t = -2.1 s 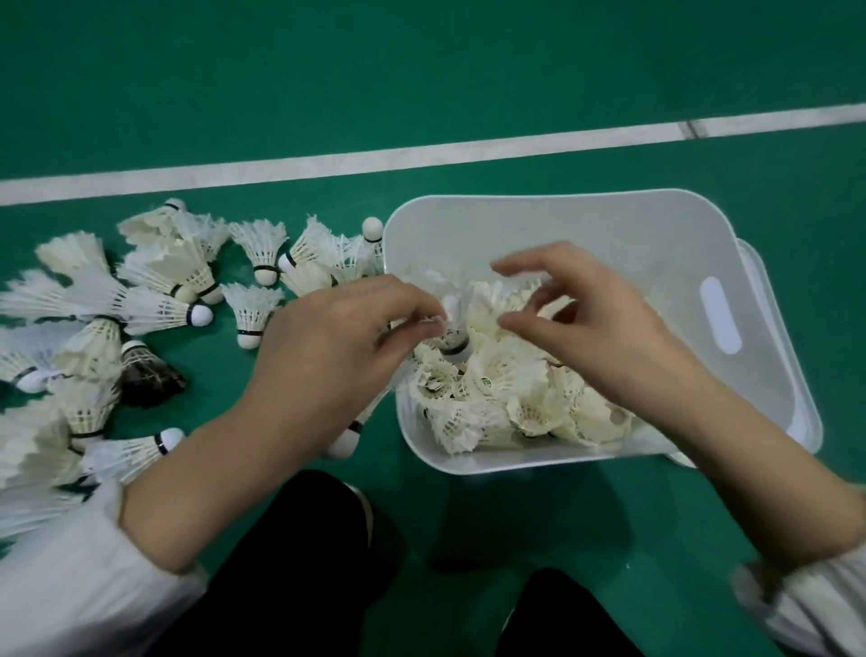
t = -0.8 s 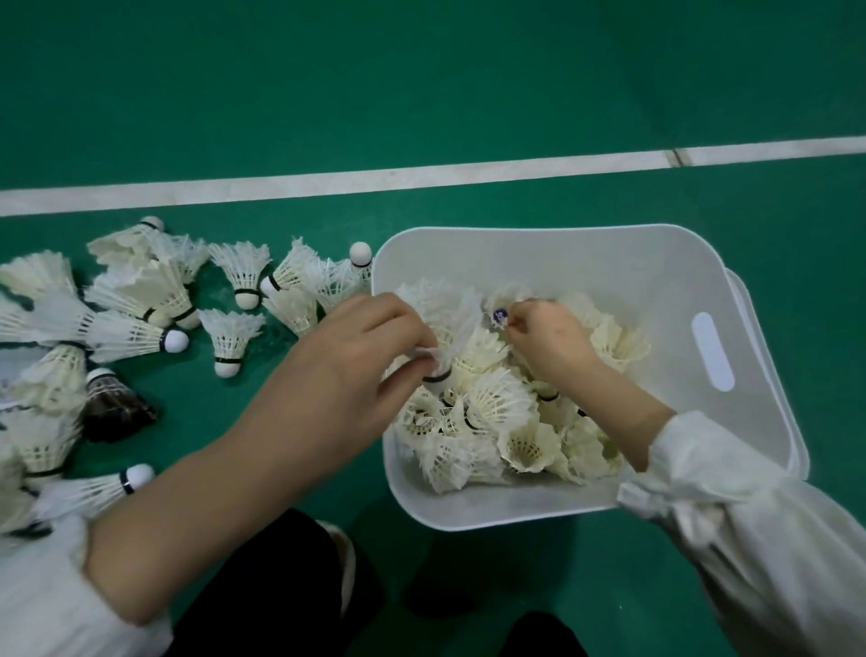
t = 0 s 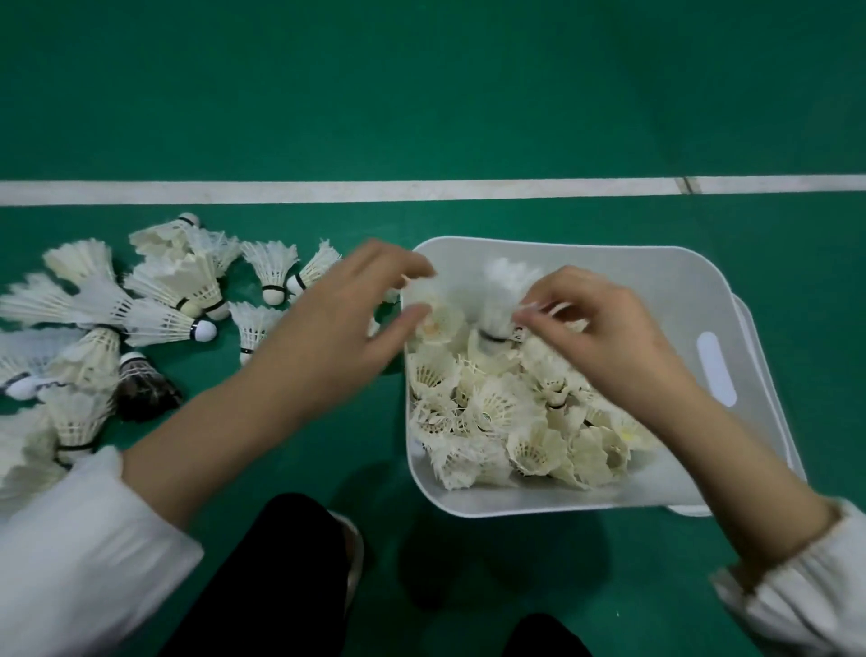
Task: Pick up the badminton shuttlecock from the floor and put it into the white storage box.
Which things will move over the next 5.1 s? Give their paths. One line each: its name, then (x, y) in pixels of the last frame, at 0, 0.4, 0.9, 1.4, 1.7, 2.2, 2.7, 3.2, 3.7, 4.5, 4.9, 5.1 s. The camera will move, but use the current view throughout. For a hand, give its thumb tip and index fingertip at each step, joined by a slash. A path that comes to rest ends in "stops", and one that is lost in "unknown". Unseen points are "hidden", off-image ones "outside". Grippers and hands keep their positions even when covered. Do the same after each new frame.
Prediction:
white shuttlecock: (503, 299) (495, 320) hidden hidden hidden hidden hidden hidden hidden hidden hidden hidden
white shuttlecock: (253, 328) (253, 328) (245, 341) (163, 464) (160, 448) (234, 418) (234, 418) (206, 391) (538, 316) (545, 390) stops
cream shuttlecock: (27, 481) (27, 481) (27, 481) (27, 481) (27, 481) (3, 445) (122, 584) (127, 545) (309, 426) (382, 454) (381, 481) (452, 413)
white shuttlecock: (124, 469) (124, 469) (124, 469) (124, 469) (124, 469) (124, 469) (124, 469) (151, 425) (403, 292) (507, 346) (527, 351) (606, 334)
left hand: (428, 306)/(437, 276) (269, 314)/(270, 287) (248, 333)/(245, 329) (173, 495)/(185, 485) (110, 459)/(111, 439) (2, 466)/outside (115, 501)/(77, 481) (133, 448)/(139, 446) (386, 313)/(385, 303) (502, 358)/(496, 342) (525, 374)/(529, 339) (535, 320)/(513, 292)
right hand: (514, 308)/(514, 314) (509, 308)/(512, 328) (466, 313)/(468, 278) (180, 476)/(201, 464) (176, 469)/(200, 449) (265, 425)/(268, 430) (259, 424)/(265, 429) (226, 392)/(233, 395) (553, 339)/(555, 348) (551, 382)/(540, 351) (527, 390)/(523, 382) (605, 344)/(608, 339)

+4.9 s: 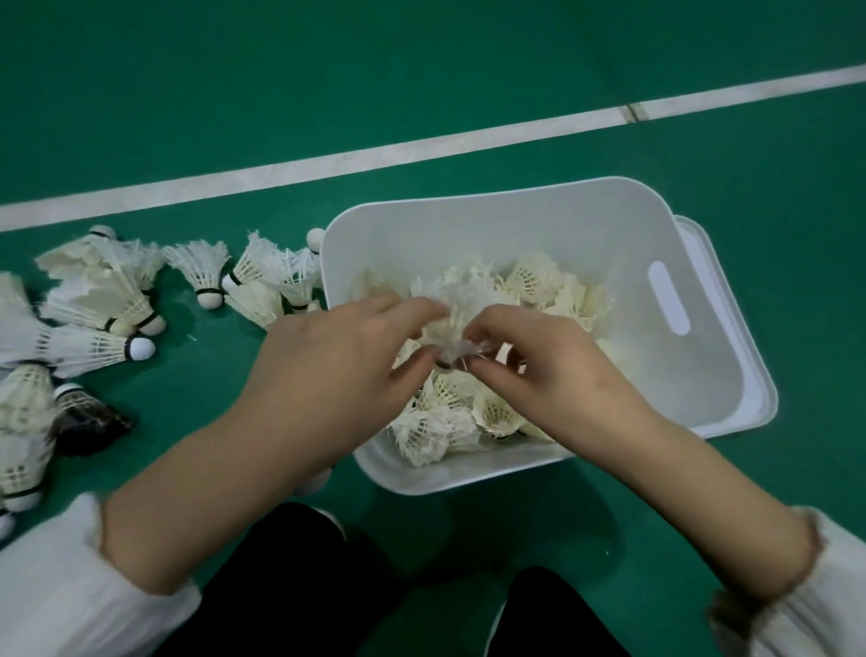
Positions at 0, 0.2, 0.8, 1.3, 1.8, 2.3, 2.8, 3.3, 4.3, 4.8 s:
cream shuttlecock: (317, 478) (369, 395) (438, 328) (445, 348) (604, 248) (582, 290) hidden hidden hidden hidden
white shuttlecock: (457, 314) (544, 282) (534, 274) (539, 279) (543, 283) (543, 283) hidden hidden hidden hidden
white shuttlecock: outside outside outside outside outside outside outside (9, 559) (119, 460) (131, 456)
white shuttlecock: outside outside outside outside outside outside outside outside (4, 564) (40, 544)
cream shuttlecock: (2, 467) (2, 467) (2, 467) (2, 467) (2, 467) (2, 467) (2, 467) (2, 467) (2, 467) (23, 463)
left hand: (450, 340)/(454, 302) (430, 279)/(414, 254) (437, 369)/(432, 374) (444, 371)/(438, 375) (352, 324)/(340, 312) (302, 381)/(298, 382) (90, 531)/(92, 525) (15, 569)/(20, 571) outside (18, 457)/outside
right hand: (462, 355)/(458, 348) (542, 293)/(547, 287) (539, 278)/(533, 275) (504, 308)/(486, 260) (613, 255)/(611, 266) (571, 288)/(574, 275) (122, 498)/(150, 479) (115, 512)/(102, 481) (179, 452)/(181, 452) (167, 468)/(185, 455)

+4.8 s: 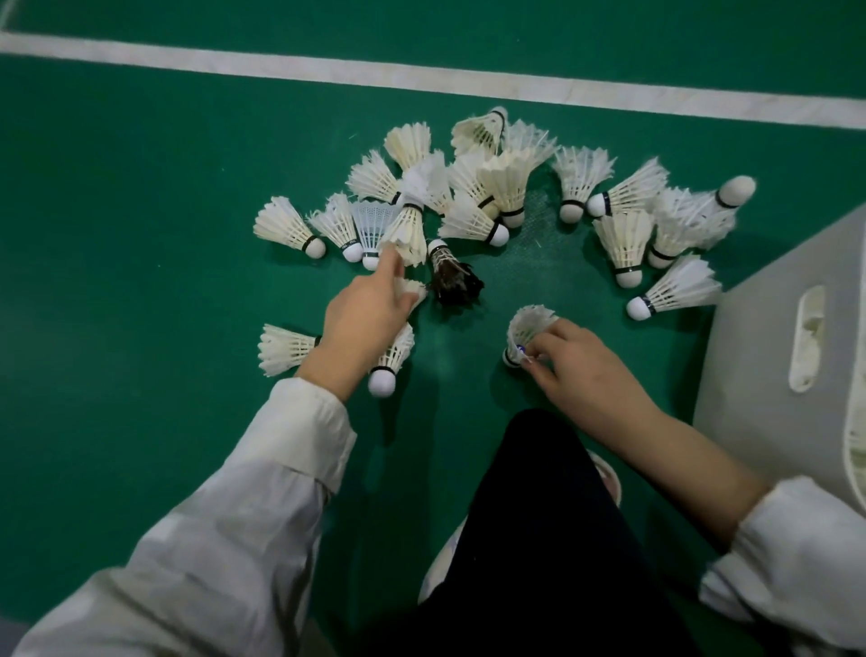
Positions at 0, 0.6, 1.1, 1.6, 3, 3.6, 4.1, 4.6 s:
white shuttlecock: (528, 333) (736, 211) outside outside outside outside outside hidden
white shuttlecock: (392, 359) (467, 353) outside (842, 473) outside outside outside hidden
cream shuttlecock: (410, 293) (560, 202) outside outside (787, 385) (841, 409) stops
left hand: (414, 288)/(396, 271) (561, 232)/(534, 241) outside outside outside outside (796, 296)/(777, 294) (707, 333)/(681, 334)
right hand: (523, 354)/(528, 350) (712, 244)/(705, 262) outside outside (799, 421)/(767, 411) outside outside outside/(833, 311)

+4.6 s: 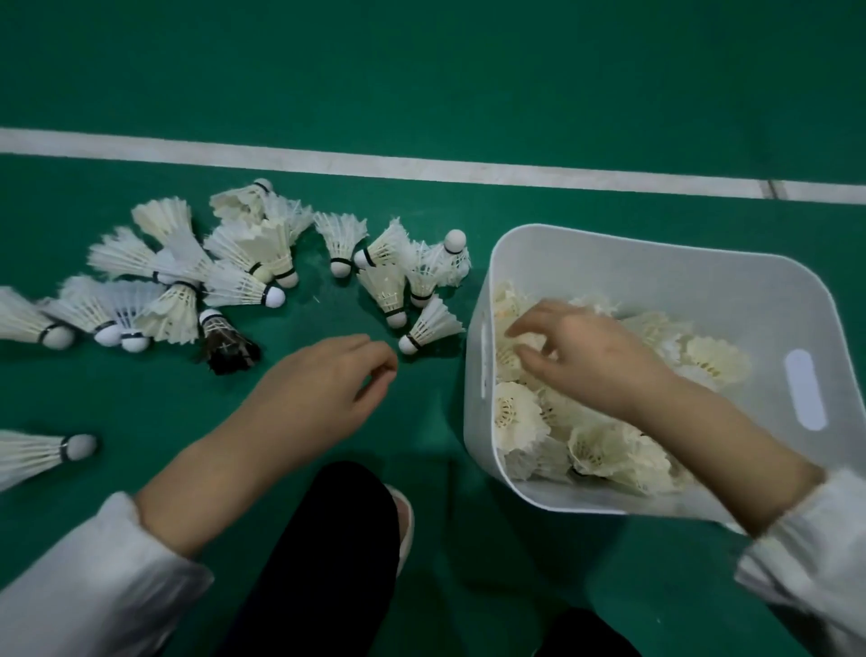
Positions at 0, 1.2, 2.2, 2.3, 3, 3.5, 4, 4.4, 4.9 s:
cream shuttlecock: (41, 455) (348, 348) (353, 318) (374, 286) (676, 376) (631, 389) (646, 405) (664, 409) (696, 417)
black shuttlecock: (227, 343) (231, 345) (217, 336) (219, 324) (568, 295) (614, 377) (592, 430) (595, 447) (593, 388)
cream shuttlecock: (172, 313) (172, 313) (175, 307) (220, 298) (538, 236) (575, 309) (603, 365) (631, 402) (757, 414)
left hand: (399, 369)/(394, 371) (205, 346)/(200, 331) (178, 336)/(186, 307) (182, 320)/(198, 302) (576, 278)/(555, 285) (635, 360)/(585, 382) (617, 405)/(602, 397) (622, 410)/(618, 405) (606, 365)/(606, 359)
right hand: (512, 341)/(501, 331) (317, 368)/(315, 369) (325, 323)/(332, 329) (348, 304)/(350, 310) (707, 391)/(701, 398) (656, 414)/(642, 412) (662, 442)/(645, 396) (656, 387)/(623, 350) (778, 433)/(790, 437)

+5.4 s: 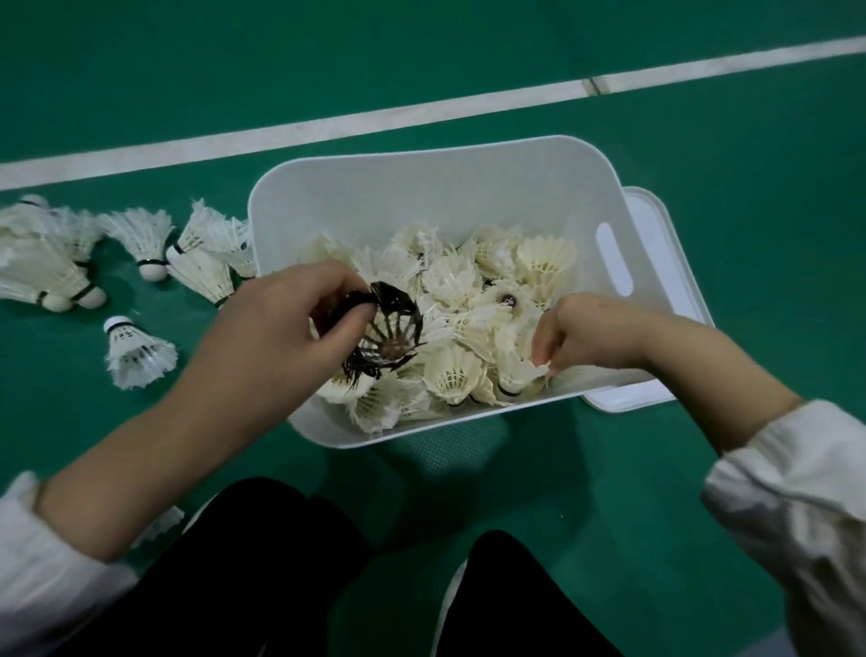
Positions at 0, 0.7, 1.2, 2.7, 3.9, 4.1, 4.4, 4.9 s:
black shuttlecock: (380, 331) (390, 338) (392, 327) (449, 354) stops
white shuttlecock: (138, 352) (138, 352) (138, 352) (138, 352) (112, 317) (104, 284) (185, 245) (236, 196)
white shuttlecock: (162, 523) hidden hidden (79, 463) (318, 171) (349, 256) (344, 348) (343, 354)
left hand: (375, 307)/(378, 306) (380, 316)/(383, 319) (374, 301)/(372, 317) (80, 427)/(93, 441) (77, 335)/(80, 330) (81, 293)/(82, 295) (151, 274)/(154, 266) (202, 229)/(207, 226)
right hand: (548, 366)/(534, 363) (535, 366)/(507, 338) (409, 345)/(407, 337) (94, 458)/(54, 419) (333, 180)/(344, 191) (364, 256)/(373, 265) (358, 371)/(361, 374) (329, 254)/(311, 165)

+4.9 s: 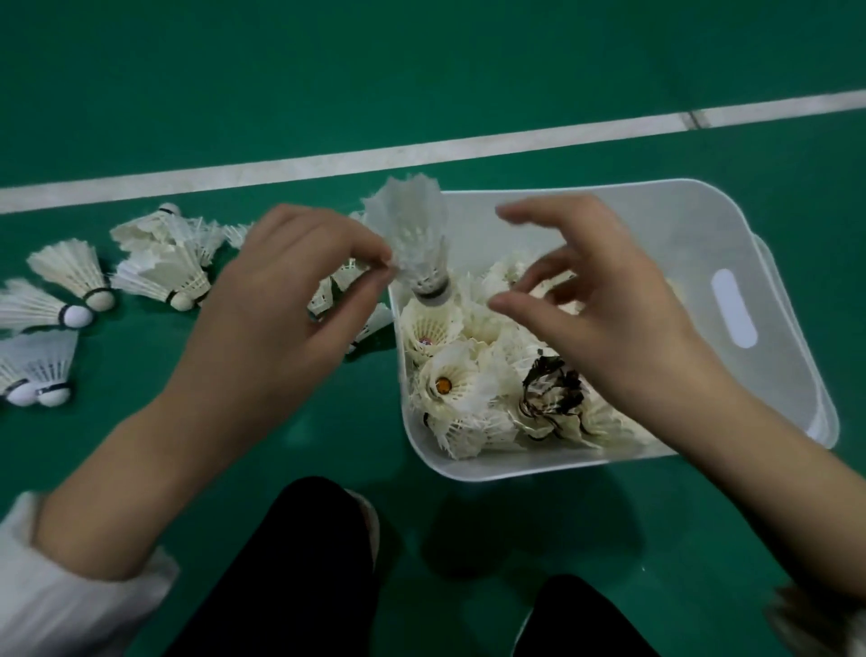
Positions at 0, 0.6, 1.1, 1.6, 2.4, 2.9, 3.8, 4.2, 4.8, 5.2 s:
white shuttlecock: (411, 236) (486, 236) (434, 255) (423, 265) hidden hidden hidden hidden hidden hidden
white shuttlecock: (372, 322) (372, 322) (372, 322) (342, 309) (341, 338) (337, 338) (542, 170) (522, 255) (511, 265) (511, 265)
cream shuttlecock: (312, 292) (312, 292) (312, 292) (312, 292) (313, 293) (196, 375) (329, 293) (348, 293) (377, 295) (396, 295)
cream shuttlecock: (185, 272) (185, 272) (185, 272) (185, 272) (185, 272) (184, 272) (420, 189) (444, 262) (454, 263) (511, 215)
left hand: (383, 265)/(381, 261) (324, 283)/(329, 280) (353, 344)/(337, 333) (328, 341)/(322, 330) (298, 288)/(288, 259) (178, 292)/(165, 276) (396, 176)/(393, 168) (440, 264)/(445, 257) (451, 270)/(453, 268) (402, 192)/(378, 181)
right hand: (487, 294)/(491, 214) (494, 242)/(508, 245) (446, 261)/(446, 264) (417, 266)/(417, 253) (351, 360)/(339, 358) (348, 359)/(335, 361) (545, 179)/(542, 187) (533, 263)/(528, 273) (496, 276)/(476, 222) (510, 224)/(509, 226)

